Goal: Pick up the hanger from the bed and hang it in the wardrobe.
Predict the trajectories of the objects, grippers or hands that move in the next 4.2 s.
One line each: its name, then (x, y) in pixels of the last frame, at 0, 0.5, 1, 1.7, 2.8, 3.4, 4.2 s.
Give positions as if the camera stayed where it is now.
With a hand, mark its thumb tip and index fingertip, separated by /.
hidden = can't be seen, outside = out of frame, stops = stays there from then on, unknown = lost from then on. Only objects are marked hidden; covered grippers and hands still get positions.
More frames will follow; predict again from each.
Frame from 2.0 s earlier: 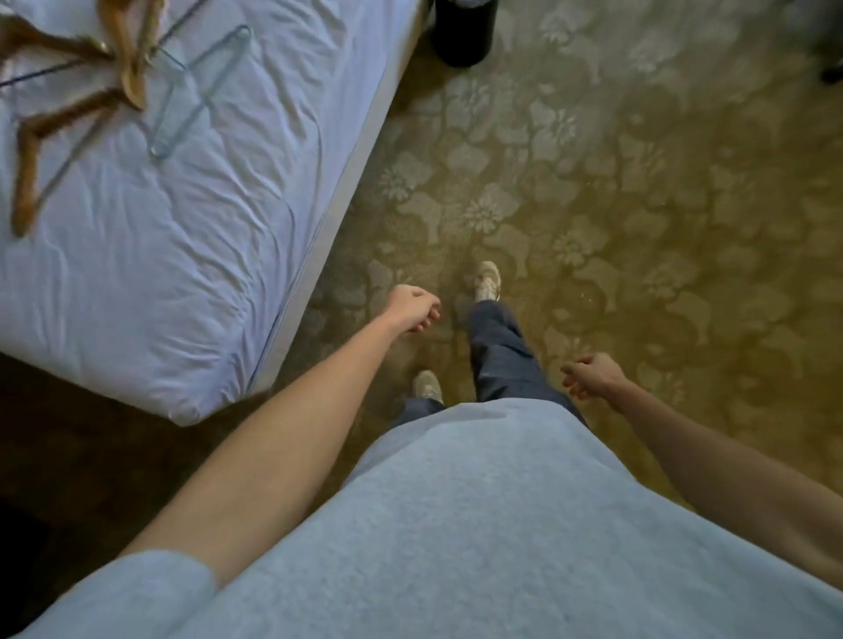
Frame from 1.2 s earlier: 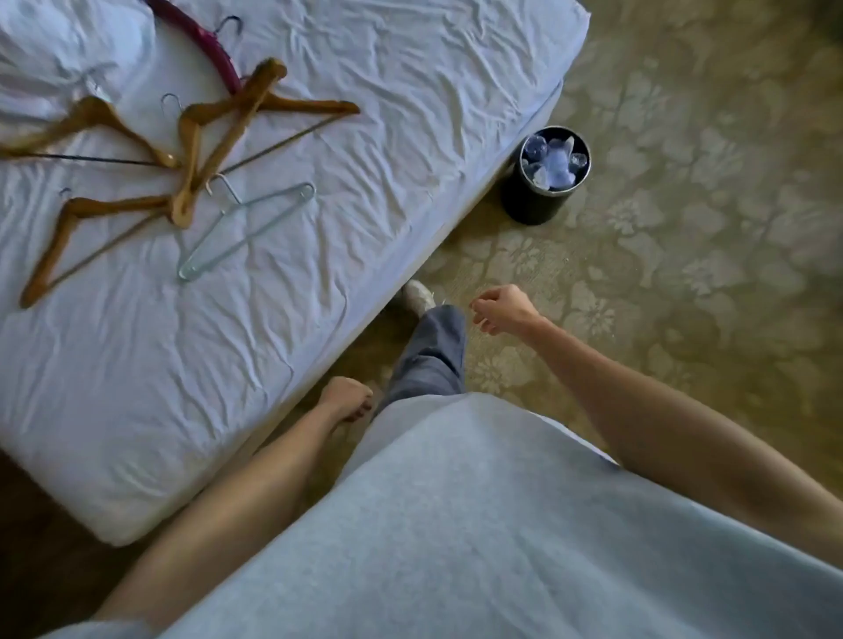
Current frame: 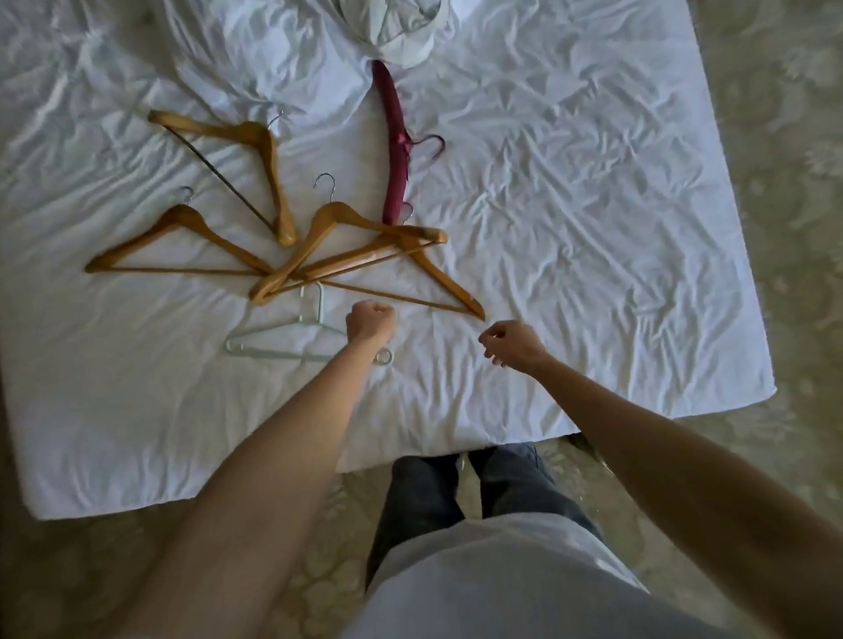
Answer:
broad-shouldered wooden hanger: (335, 216) (337, 216) (325, 232) (325, 339) outside outside outside
slim wooden hanger: (402, 242) (402, 242) (415, 238) (416, 302) outside outside outside
left hand: (384, 315)/(394, 325) (361, 217)/(359, 231) (359, 228)/(353, 241) (353, 363)/(356, 394) outside outside outside
right hand: (487, 339)/(484, 346) (447, 269)/(453, 268) (442, 283)/(442, 284) (425, 372)/(432, 384) outside outside outside

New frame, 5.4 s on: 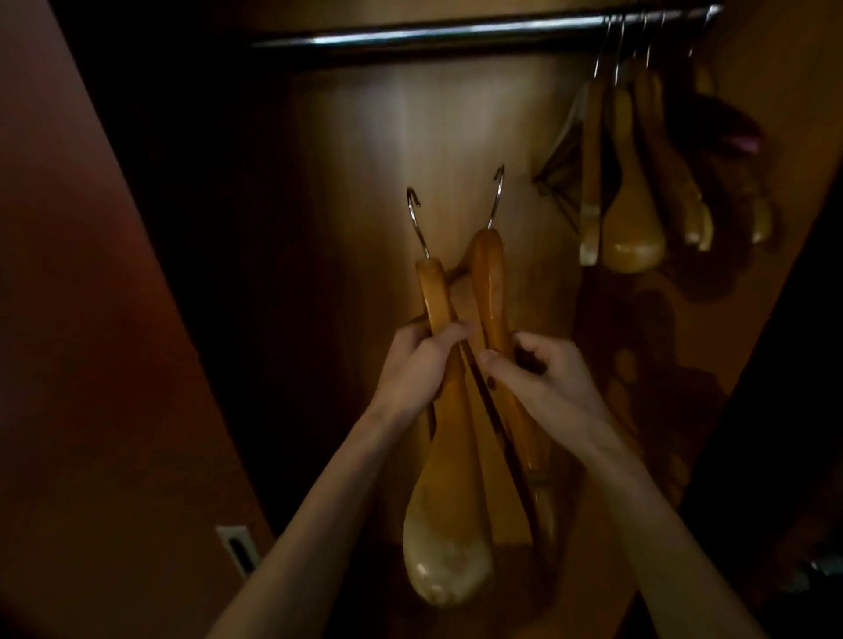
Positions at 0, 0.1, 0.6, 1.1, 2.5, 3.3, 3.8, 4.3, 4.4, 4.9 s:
broad-shouldered wooden hanger: (441, 323) (440, 273) (474, 131) (522, 103) (542, 150) hidden hidden hidden hidden hidden
slim wooden hanger: (493, 310) (489, 258) (509, 130) (552, 109) (564, 139) hidden hidden hidden hidden hidden
left hand: (469, 324)/(477, 347) (471, 269)/(478, 299) (499, 129)/(508, 157) (546, 95)/(550, 127) (543, 146)/(556, 167) (543, 578)/(537, 579) outside outside outside outside
right hand: (483, 352)/(474, 353) (480, 300)/(472, 304) (493, 156)/(486, 176) (534, 134)/(531, 159) (574, 183)/(569, 186) (551, 595)/(542, 593) outside outside outside unknown

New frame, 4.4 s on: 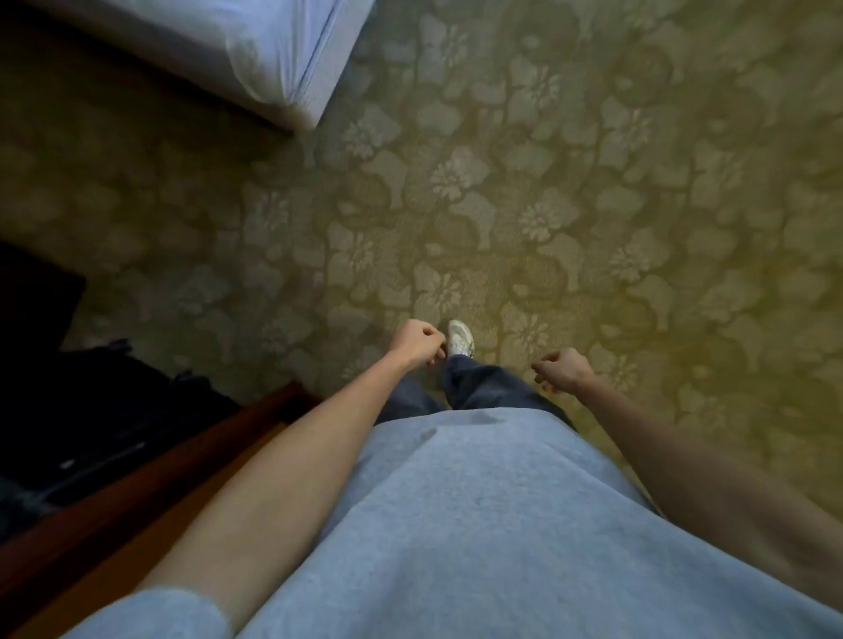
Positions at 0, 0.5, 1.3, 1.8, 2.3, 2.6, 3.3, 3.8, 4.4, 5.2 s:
left hand: (437, 339)/(442, 350) (392, 239)/(394, 255) outside outside outside outside outside outside outside outside
right hand: (540, 368)/(538, 376) (506, 142)/(496, 152) outside outside outside outside outside outside outside outside

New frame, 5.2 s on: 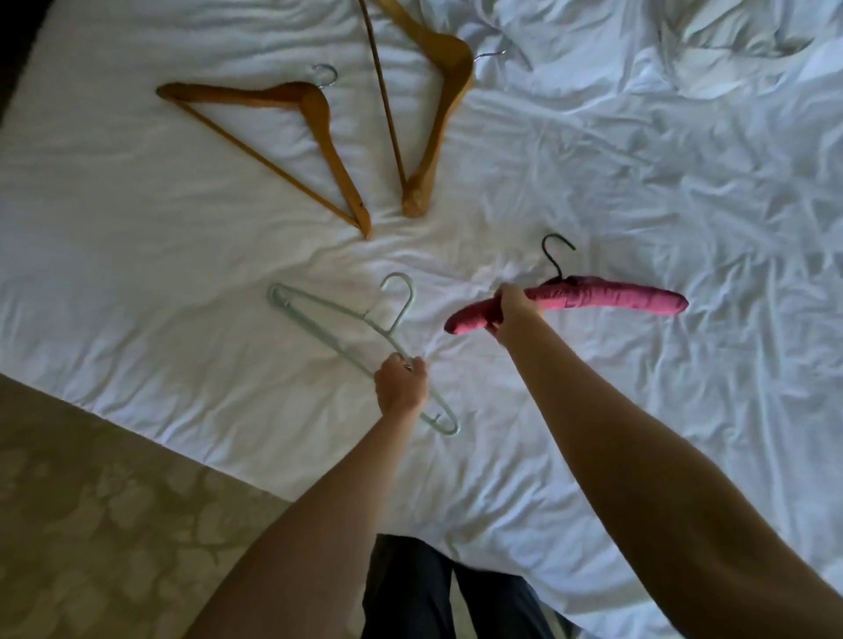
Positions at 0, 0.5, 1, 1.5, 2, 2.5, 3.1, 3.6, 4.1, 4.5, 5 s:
pale green plastic hanger: (369, 343) (363, 484) outside outside outside outside hidden hidden hidden hidden hidden
burgundy padded hanger: (566, 292) (525, 412) outside outside outside outside hidden hidden hidden hidden hidden
left hand: (415, 356)/(409, 369) (388, 487)/(398, 517) outside outside outside outside unknown
right hand: (496, 293)/(503, 301) (503, 545)/(517, 511) outside outside outside outside unknown

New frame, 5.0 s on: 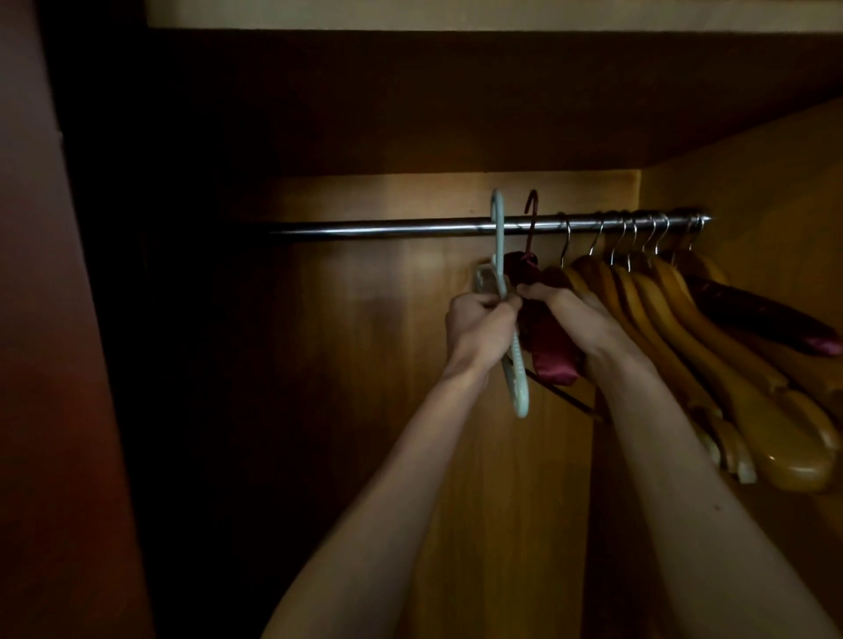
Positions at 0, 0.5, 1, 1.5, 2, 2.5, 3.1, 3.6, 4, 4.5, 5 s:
left hand: (515, 294)/(524, 308) (522, 281)/(526, 297) (501, 315)/(516, 348) outside outside unknown
right hand: (518, 286)/(523, 301) (531, 302)/(531, 320) (555, 317)/(549, 335) outside outside unknown

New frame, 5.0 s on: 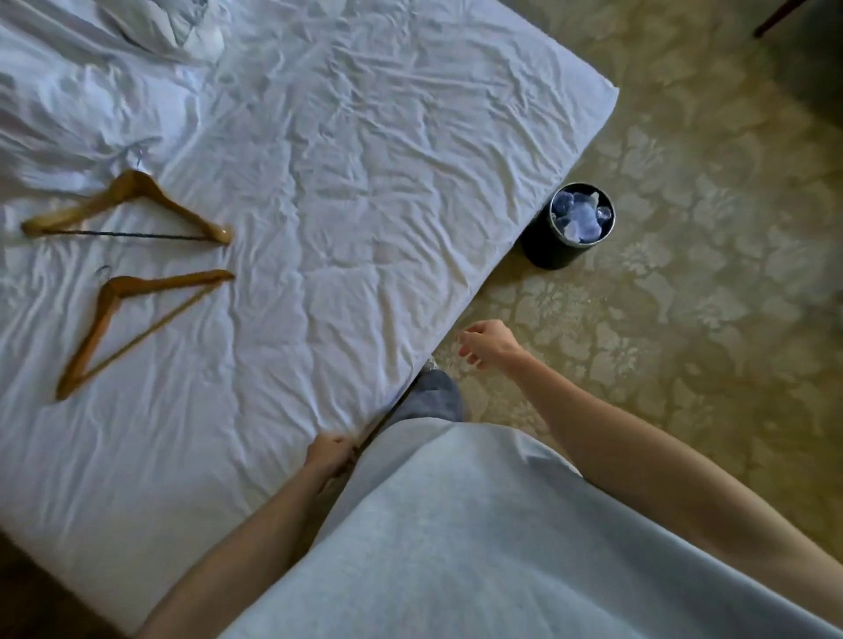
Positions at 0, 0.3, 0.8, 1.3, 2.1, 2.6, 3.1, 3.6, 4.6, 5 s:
slim wooden hanger: (115, 289) (115, 289) (115, 289) (115, 289) (114, 289) (121, 291) (163, 320) (264, 420) outside outside
broad-shouldered wooden hanger: (134, 184) (134, 184) (134, 184) (134, 184) (134, 184) (170, 178) (177, 204) (223, 336) outside outside
left hand: (350, 451)/(355, 463) (374, 358)/(385, 367) (370, 313)/(381, 314) (214, 260)/(223, 258) (166, 274)/(172, 290) (167, 288)/(176, 290) (201, 301)/(214, 301) (280, 395)/(311, 385) outside outside
right hand: (465, 338)/(460, 344) (480, 289)/(476, 299) (421, 239)/(425, 246) (241, 223)/(245, 232) (178, 224)/(184, 216) (228, 231)/(226, 229) (226, 233)/(218, 234) (278, 336)/(269, 343) outside outside

